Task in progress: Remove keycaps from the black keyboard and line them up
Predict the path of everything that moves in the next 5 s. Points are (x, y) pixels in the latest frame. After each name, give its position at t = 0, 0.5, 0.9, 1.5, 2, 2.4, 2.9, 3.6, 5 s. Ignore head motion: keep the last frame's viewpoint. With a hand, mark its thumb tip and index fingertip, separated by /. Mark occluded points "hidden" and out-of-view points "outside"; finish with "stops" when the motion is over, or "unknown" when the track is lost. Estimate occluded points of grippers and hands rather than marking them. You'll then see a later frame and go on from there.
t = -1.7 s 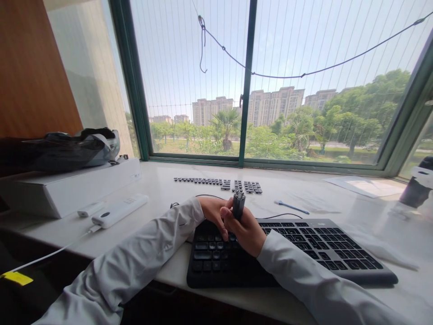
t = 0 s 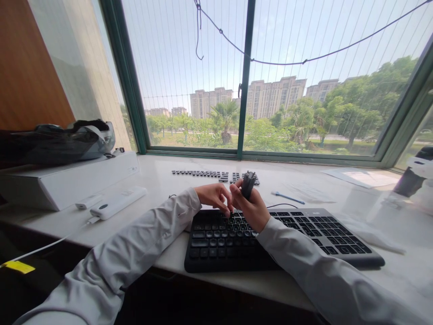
black keycap puller with brush: (248, 186) (262, 178) (264, 177) (263, 177) (274, 173) (257, 178) (255, 179) (243, 194) (241, 199)
small black keycap: (229, 215) (237, 206) (238, 205) (236, 210) (239, 199) (236, 180) (237, 182) (205, 164) (189, 175)
left hand: (230, 218)/(232, 213) (237, 207)/(233, 203) (238, 207)/(240, 205) (237, 212)/(237, 205) (239, 201)/(237, 198) (238, 183)/(236, 178) (239, 186)/(238, 181) (206, 165)/(206, 163) (190, 178)/(190, 176)
right hand: (232, 189)/(234, 197) (248, 173)/(252, 186) (248, 174)/(253, 187) (248, 174)/(252, 186) (257, 168)/(261, 181) (243, 180)/(244, 184) (239, 184)/(238, 189) (247, 196)/(245, 194) (248, 201)/(244, 199)

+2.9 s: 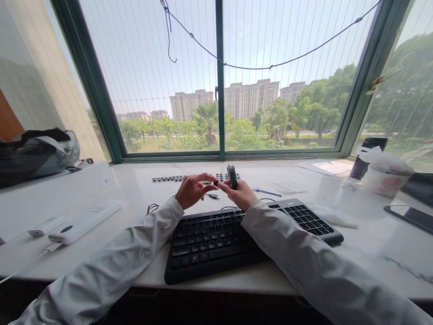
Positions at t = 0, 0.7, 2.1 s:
black keycap puller with brush: (233, 178) (224, 194) (223, 199)
small black keycap: (216, 183) (184, 168) (170, 181)
left hand: (218, 187)/(217, 182) (186, 168)/(185, 166) (171, 184)/(172, 182)
right hand: (218, 184)/(218, 190) (228, 195)/(227, 194) (229, 200)/(226, 198)

